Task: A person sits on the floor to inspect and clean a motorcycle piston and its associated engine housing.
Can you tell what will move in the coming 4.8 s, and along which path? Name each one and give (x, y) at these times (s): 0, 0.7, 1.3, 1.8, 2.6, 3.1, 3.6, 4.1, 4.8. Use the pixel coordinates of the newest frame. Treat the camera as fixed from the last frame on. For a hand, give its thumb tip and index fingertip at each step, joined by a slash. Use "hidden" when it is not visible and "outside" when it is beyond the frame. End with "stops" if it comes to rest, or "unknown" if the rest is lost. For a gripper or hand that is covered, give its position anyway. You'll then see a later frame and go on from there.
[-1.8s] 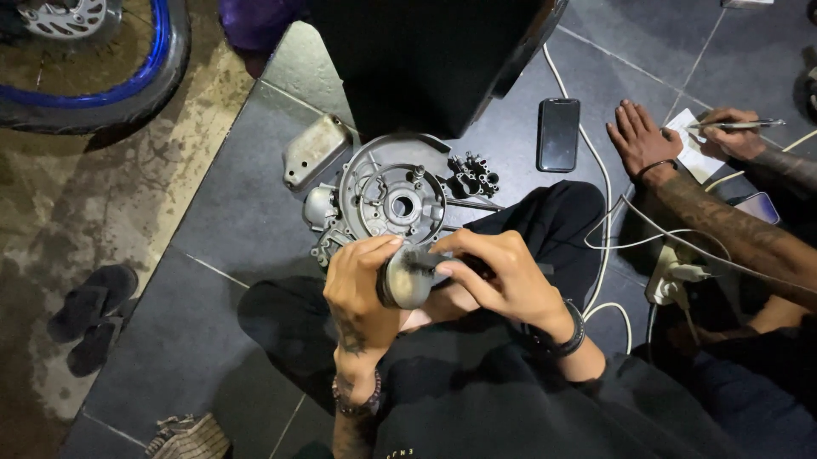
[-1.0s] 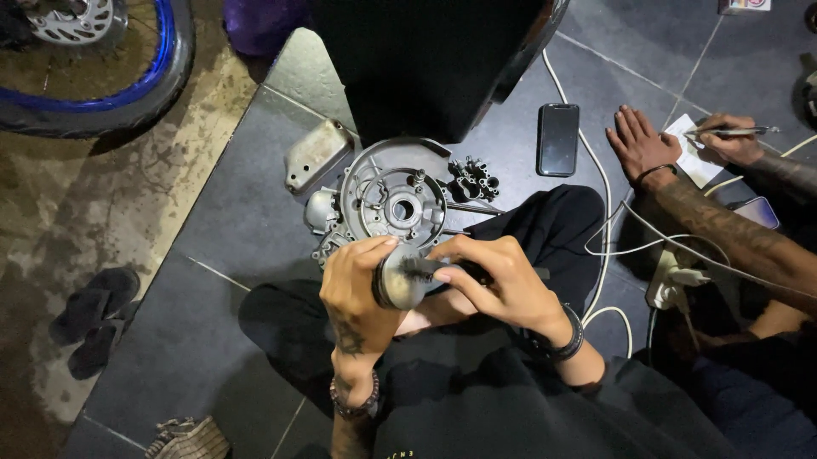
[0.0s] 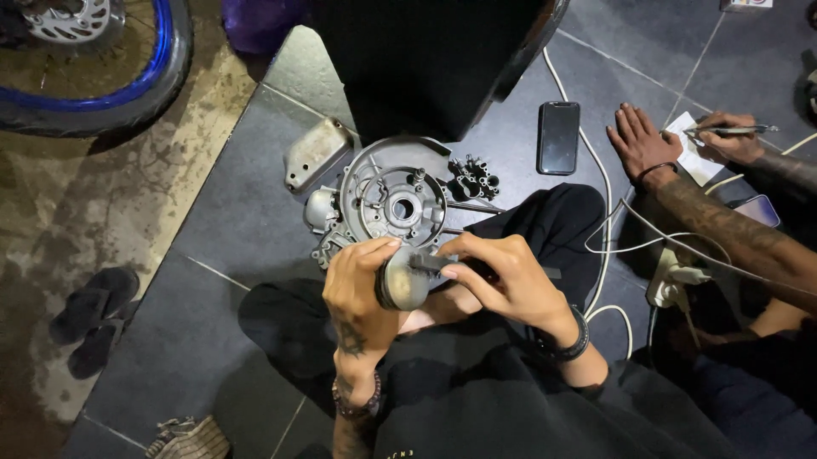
silver metal piston: (403, 280) (402, 280) (394, 275) (402, 277) (400, 279) (406, 283) (410, 281) (394, 280) (384, 290)
dark cleaning brush: (472, 266) (469, 271) (467, 282) (469, 271) (468, 277) (469, 263) (466, 262) (469, 273) (459, 269)
left hand: (410, 258)/(400, 245) (423, 268)/(394, 245) (402, 257)/(393, 240) (407, 255)/(398, 242) (409, 260)/(397, 245) (422, 268)/(401, 251) (444, 288)/(403, 250) (447, 302)/(393, 242) (373, 306)/(394, 245)
right hand: (447, 265)/(437, 257) (440, 269)/(432, 261) (439, 290)/(434, 283) (440, 278)/(431, 267) (442, 286)/(436, 276) (436, 264)/(426, 256) (442, 253)/(434, 247) (450, 270)/(438, 266) (435, 277)/(434, 260)

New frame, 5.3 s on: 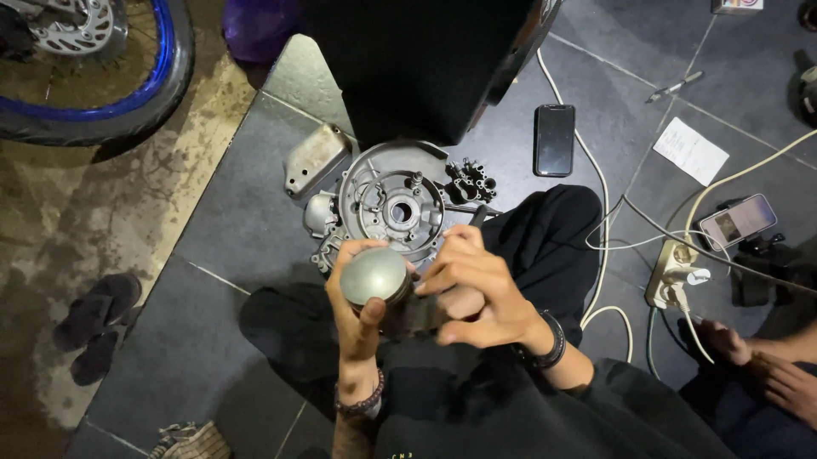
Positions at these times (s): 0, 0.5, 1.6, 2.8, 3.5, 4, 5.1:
dark cleaning brush: (440, 278) (454, 252) (453, 264) (464, 251) (443, 271) (451, 248) (461, 281)
left hand: (381, 307)/(387, 245) (391, 313)/(388, 248) (403, 312)/(391, 248) (406, 313)/(395, 247) (370, 300)/(367, 243) (391, 312)/(388, 249) (409, 326)/(384, 254)
right hand: (434, 346)/(422, 297) (418, 316)/(431, 262) (416, 334)/(433, 281) (421, 309)/(440, 261) (404, 338)/(418, 295) (420, 318)/(431, 268) (431, 362)/(445, 315)

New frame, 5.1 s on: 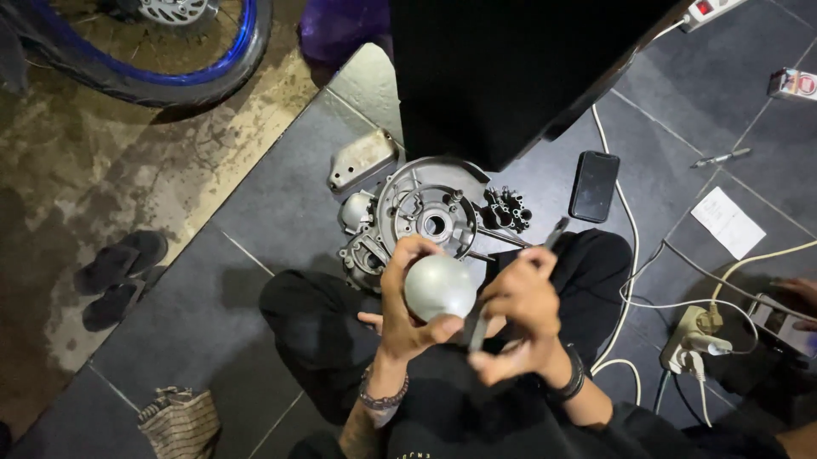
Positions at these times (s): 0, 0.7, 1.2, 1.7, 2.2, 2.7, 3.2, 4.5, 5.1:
silver metal piston: (439, 289) (441, 285) (443, 292) (436, 285) (436, 294) (419, 278) (416, 271) (417, 270) (432, 281)
dark cleaning brush: (508, 291) (508, 292) (522, 275) (507, 295) (520, 268) (490, 290) (490, 270) (492, 276) (505, 262)
left hand: (460, 321)/(440, 251) (459, 309)/(451, 253) (465, 322)/(462, 263) (456, 310)/(447, 253) (447, 319)/(450, 259) (425, 292)/(430, 244) (408, 276)/(425, 234) (423, 276)/(426, 234) (452, 303)/(447, 244)
right hand: (467, 363)/(486, 321) (460, 368)/(481, 325) (473, 326)/(498, 294) (457, 369)/(476, 325) (473, 325)/(497, 293) (443, 351)/(465, 317) (438, 324)/(464, 290) (450, 329)/(473, 292) (468, 318)/(487, 276)

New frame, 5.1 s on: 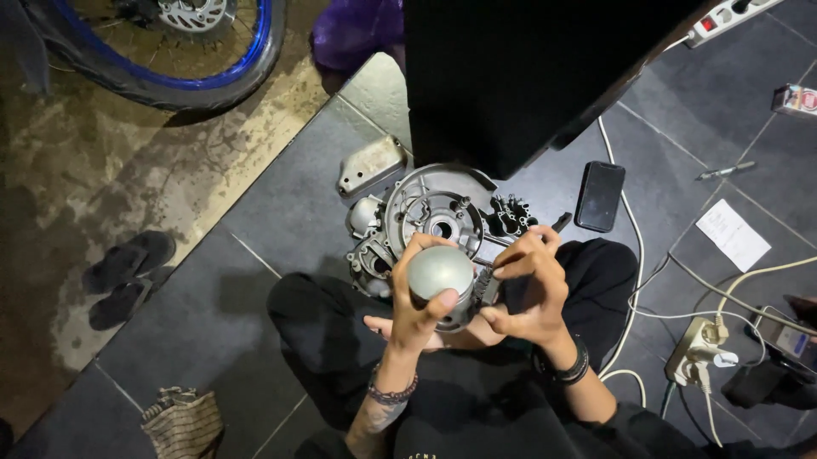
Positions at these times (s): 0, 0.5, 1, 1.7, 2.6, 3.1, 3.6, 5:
silver metal piston: (442, 279) (423, 281) (422, 285) (432, 281) (435, 280) (436, 277) (424, 279) (413, 285)
dark cleaning brush: (513, 263) (499, 291) (499, 283) (511, 283) (508, 282) (509, 280) (512, 269) (511, 271)
left hand: (462, 300)/(456, 244) (432, 299)/(435, 245) (412, 303)/(430, 246) (449, 301)/(441, 244) (463, 324)/(450, 245) (463, 317)/(449, 239) (444, 315)/(437, 239) (424, 330)/(419, 246)
right hand: (477, 316)/(495, 276) (456, 352)/(475, 312) (467, 349)/(478, 302) (464, 355)/(485, 311) (458, 353)/(479, 311) (460, 347)/(483, 306) (463, 322)/(488, 286) (462, 328)/(486, 290)

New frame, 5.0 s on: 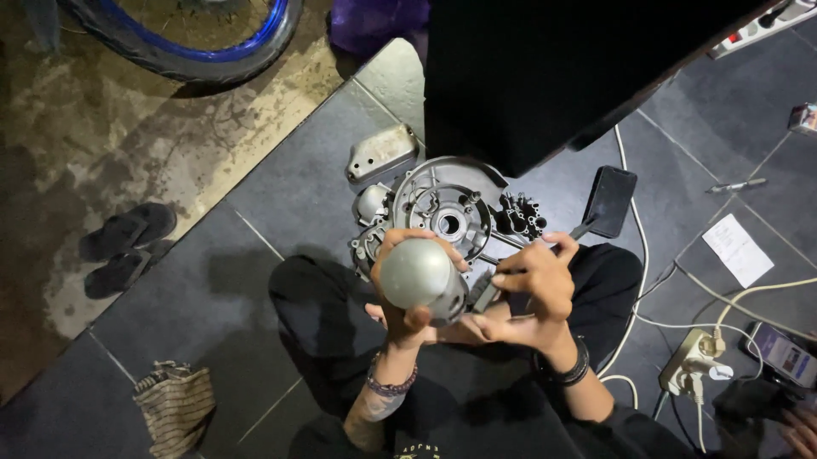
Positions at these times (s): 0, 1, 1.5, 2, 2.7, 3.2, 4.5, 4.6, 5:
silver metal piston: (421, 277) (425, 295) (416, 288) (419, 284) (444, 269) (463, 273) (445, 261) (446, 263) (455, 271)
dark cleaning brush: (521, 269) (506, 308) (501, 302) (522, 282) (508, 306) (528, 285) (502, 290) (506, 277) (521, 278)
left hand: (431, 323)/(428, 237) (465, 342)/(437, 253) (426, 331)/(420, 249) (412, 318)/(419, 240) (454, 287)/(447, 217) (467, 294)/(471, 228) (439, 269)/(448, 213) (446, 273)/(447, 218) (449, 272)/(461, 224)
right hand: (467, 323)/(494, 286) (471, 327)/(486, 299) (469, 316)/(491, 294) (488, 286)/(504, 270) (482, 305)/(486, 291) (507, 283)/(514, 272) (482, 295)/(486, 285) (493, 274)/(489, 265) (500, 273)/(504, 262)

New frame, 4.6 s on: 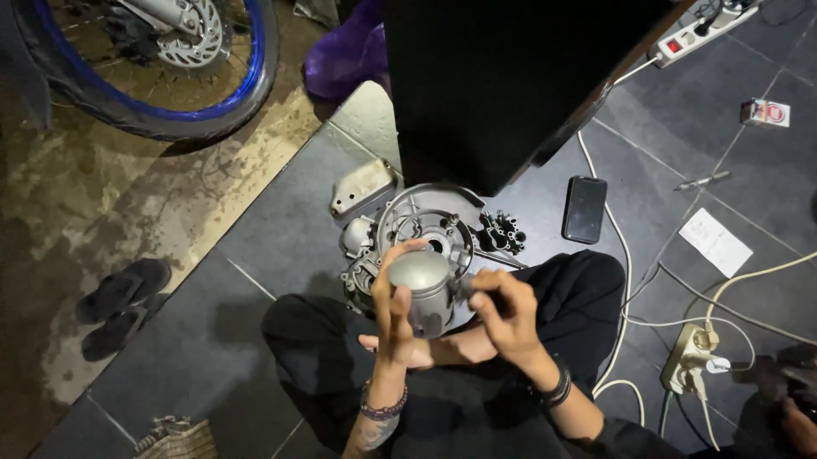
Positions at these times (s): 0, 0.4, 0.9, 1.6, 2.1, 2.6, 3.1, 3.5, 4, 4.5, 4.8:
dark cleaning brush: (485, 296) (499, 296) (494, 293) (494, 294) (491, 294) (504, 277) (494, 293) (488, 291) (488, 292) (486, 300) (478, 313)
left hand: (422, 298)/(421, 246) (424, 297)/(435, 250) (427, 300)/(441, 256) (437, 305)/(443, 261) (427, 310)/(439, 261) (430, 302)/(438, 258) (422, 300)/(439, 258) (420, 299)/(428, 250) (419, 304)/(435, 255) (398, 302)/(430, 252) (389, 299)/(414, 248)
right hand: (472, 295)/(468, 287) (479, 293)/(482, 282) (484, 318)/(473, 293) (466, 352)/(475, 304) (465, 349)/(470, 302) (471, 324)/(486, 290) (469, 338)/(474, 302) (459, 335)/(467, 299) (464, 345)/(466, 302) (467, 350)/(465, 312) (457, 334)/(461, 310)

